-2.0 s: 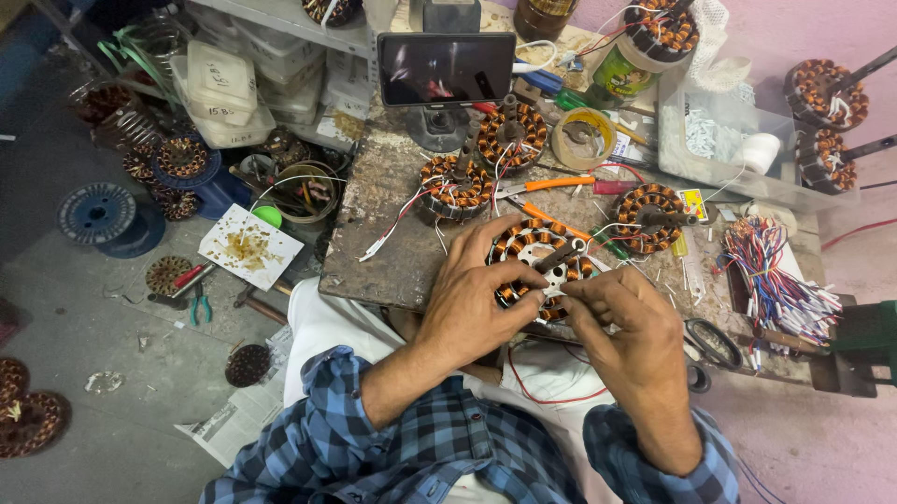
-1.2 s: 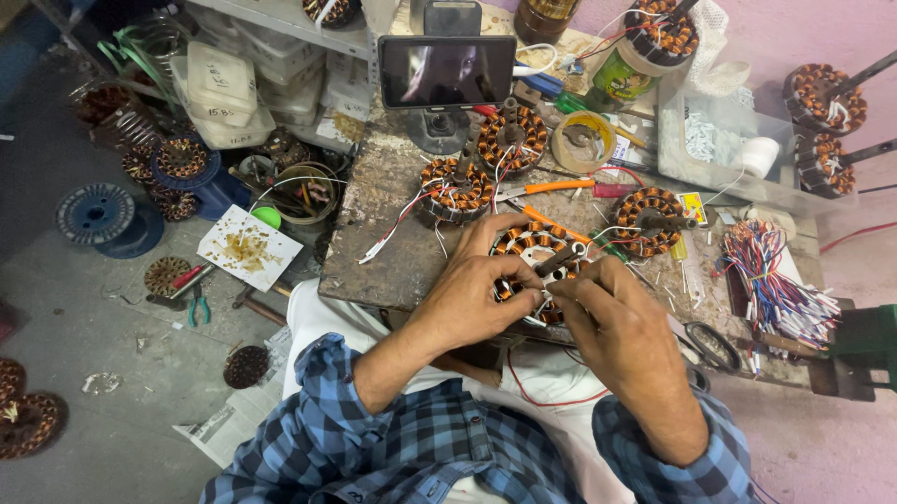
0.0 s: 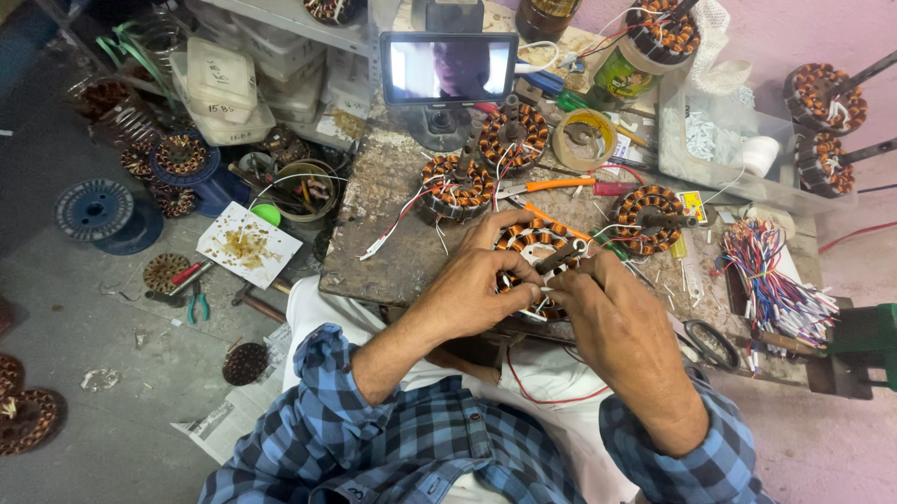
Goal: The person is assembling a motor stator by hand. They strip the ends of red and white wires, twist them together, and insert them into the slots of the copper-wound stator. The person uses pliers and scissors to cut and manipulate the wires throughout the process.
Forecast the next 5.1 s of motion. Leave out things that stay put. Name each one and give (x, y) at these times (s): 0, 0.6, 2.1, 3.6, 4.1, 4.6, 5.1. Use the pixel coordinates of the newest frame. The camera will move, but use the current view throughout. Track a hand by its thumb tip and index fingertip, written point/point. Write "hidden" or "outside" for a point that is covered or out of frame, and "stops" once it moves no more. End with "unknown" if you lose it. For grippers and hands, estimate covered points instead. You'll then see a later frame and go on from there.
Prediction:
red and white lead wires: (548, 287) (553, 287) (612, 296) (649, 295) (646, 285) (638, 281) (641, 277)
copper-wound stator with white hub: (538, 270) (540, 270) (548, 299) stops
left hand: (534, 296)/(533, 288) (541, 300)/(538, 286) (600, 323)/(602, 298) (635, 303)/(631, 292) (635, 295)/(626, 285) (614, 263)/(613, 254) (631, 297)/(631, 281)
right hand: (562, 298)/(560, 282) (567, 299)/(565, 277) (623, 329)/(636, 292) (668, 314)/(680, 290) (655, 303)/(662, 278) (666, 288)/(673, 276) (659, 279)/(661, 275)

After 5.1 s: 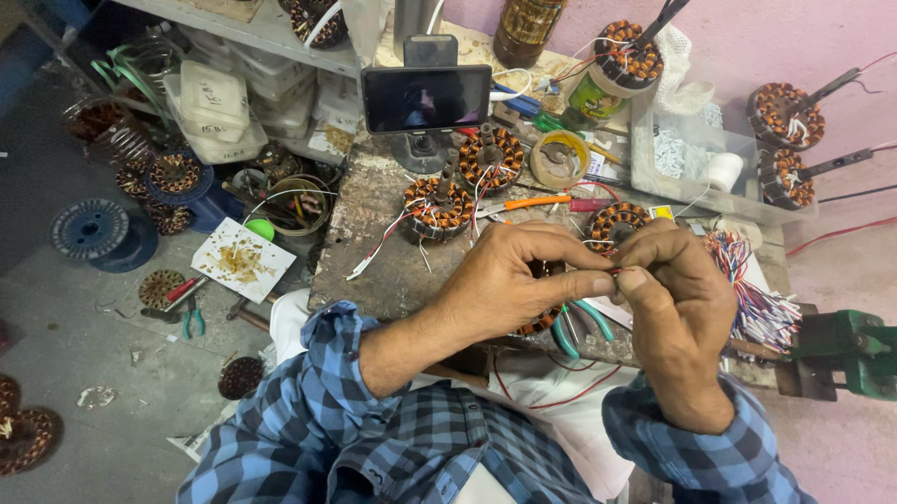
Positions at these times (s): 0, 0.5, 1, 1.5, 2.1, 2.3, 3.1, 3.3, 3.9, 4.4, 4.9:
red and white lead wires: (614, 272) (613, 261) (608, 261) (604, 263) (586, 257) (587, 257) (584, 252) (590, 250) (582, 246) (597, 252) (607, 260)
left hand: (605, 289)/(605, 275) (605, 275)/(607, 254) (602, 273)/(603, 256) (606, 277)/(606, 241) (563, 282)/(568, 260) (567, 279)/(573, 262) (580, 272)/(581, 256) (577, 268)/(579, 254) (569, 257)/(574, 246) (589, 267)/(586, 255) (592, 273)/(595, 259)
right hand: (631, 273)/(632, 269) (592, 291)/(588, 251) (573, 293)/(573, 261) (580, 279)/(586, 257) (580, 267)/(595, 257) (583, 268)/(603, 258) (598, 254)/(604, 255) (619, 235)/(605, 238) (592, 253)/(598, 245) (615, 255)/(622, 249) (657, 250)/(642, 251)

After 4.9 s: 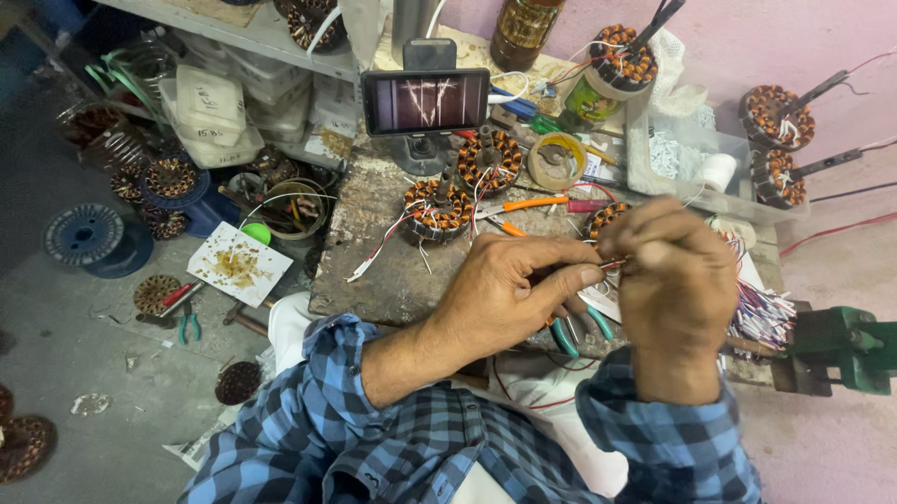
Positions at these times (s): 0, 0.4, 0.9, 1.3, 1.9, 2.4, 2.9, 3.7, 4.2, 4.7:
red and white lead wires: (610, 263) (597, 254) (595, 253) (594, 251) (606, 247) (566, 268) (564, 291) (575, 288) (618, 273) (617, 276)
copper-wound stator with long shaft: (776, 118) (776, 118) (776, 118) (776, 118) (776, 118) (776, 118) (756, 102) (698, 81) (717, 92) (717, 92)
left hand: (594, 276)/(598, 262) (582, 263)/(591, 256) (584, 271)/(581, 251) (583, 263)/(590, 252) (589, 259)/(591, 247) (551, 269)/(554, 255) (548, 292)/(556, 274) (560, 292)/(569, 274) (592, 277)/(598, 267) (599, 282)/(599, 272)
right hand: (659, 253)/(644, 254) (610, 265)/(607, 248) (600, 268)/(617, 249) (600, 255)/(616, 251) (774, 206)/(775, 218) (794, 138)/(789, 126) (762, 89)/(810, 79) (711, 58)/(732, 54) (739, 130)/(758, 125) (775, 131)/(790, 128)

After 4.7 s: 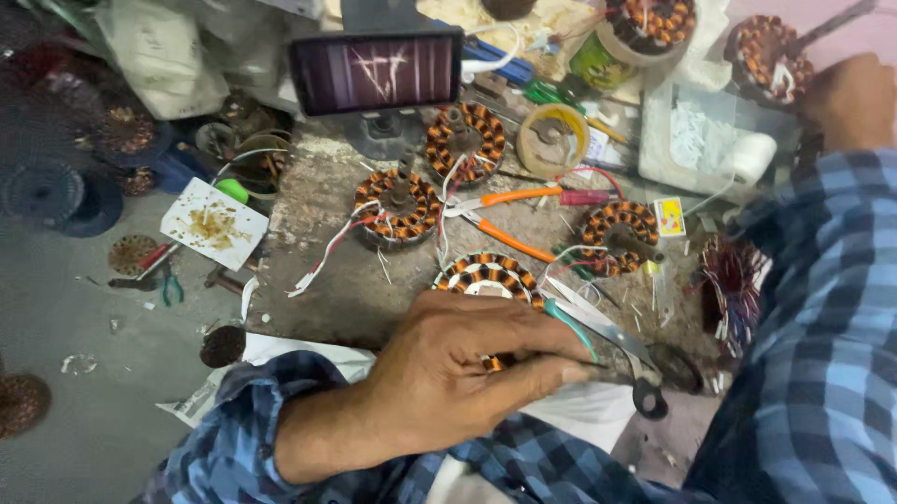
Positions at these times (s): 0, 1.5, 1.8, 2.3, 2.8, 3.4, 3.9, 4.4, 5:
red and white lead wires: (600, 370) (587, 331) (576, 306) (572, 305) (577, 305) (577, 317) (572, 330) stops
left hand: (574, 375)/(575, 357) (569, 348)/(574, 322) (563, 325)/(570, 300) (557, 324)/(561, 290) (549, 324)/(557, 290) (550, 321)/(555, 290) (547, 320)/(556, 293) (550, 326)/(558, 281) (558, 350)/(565, 270)
right hand: (834, 85)/(855, 81) (645, 281)/(645, 267) (671, 274)/(672, 254) (657, 302)/(652, 280) (624, 307)/(631, 270) (608, 319)/(772, 321) (604, 325)/(713, 423) (595, 337)/(667, 454) (584, 338)/(715, 213)

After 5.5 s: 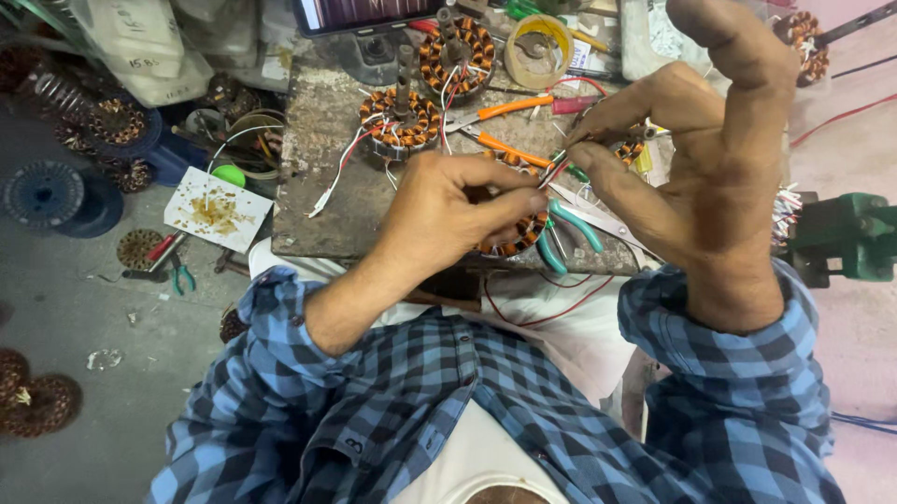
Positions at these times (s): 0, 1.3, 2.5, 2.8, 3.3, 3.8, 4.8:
red and white lead wires: (555, 169) (566, 158) (554, 273) (546, 255) (535, 236) (541, 241) (516, 202)
left hand: (536, 198)/(537, 193) (549, 175)/(556, 156) (519, 285)/(550, 263) (513, 278)/(548, 260) (516, 288)/(522, 271) (511, 280)/(508, 260) (503, 232)/(498, 213)
right hand: (571, 149)/(709, 23) (576, 160)/outside (567, 283)/(560, 286) (552, 291)/(553, 284) (533, 267)/(540, 264) (537, 285)/(541, 274) (523, 216)/(531, 209)

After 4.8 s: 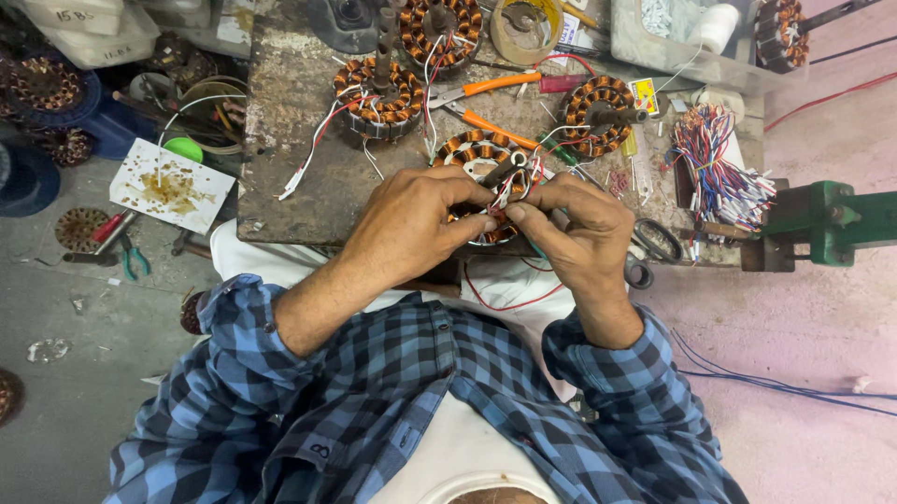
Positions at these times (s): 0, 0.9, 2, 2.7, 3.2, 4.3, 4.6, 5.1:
red and white lead wires: (507, 193) (508, 191) (519, 191) (500, 210) (505, 202) (492, 245) (497, 238) (500, 223)
left hand: (493, 226)/(488, 204) (493, 225)/(487, 204) (502, 212)/(504, 201) (502, 203)/(496, 201) (502, 206)/(498, 206) (495, 217)/(498, 200) (478, 211)/(488, 190) (500, 217)/(491, 194)
right hand: (513, 209)/(522, 201) (505, 211)/(511, 199) (503, 220)/(515, 209) (496, 230)/(513, 223) (485, 232)/(499, 232) (486, 282)/(499, 279) (494, 273)/(514, 262) (490, 255)/(508, 245)

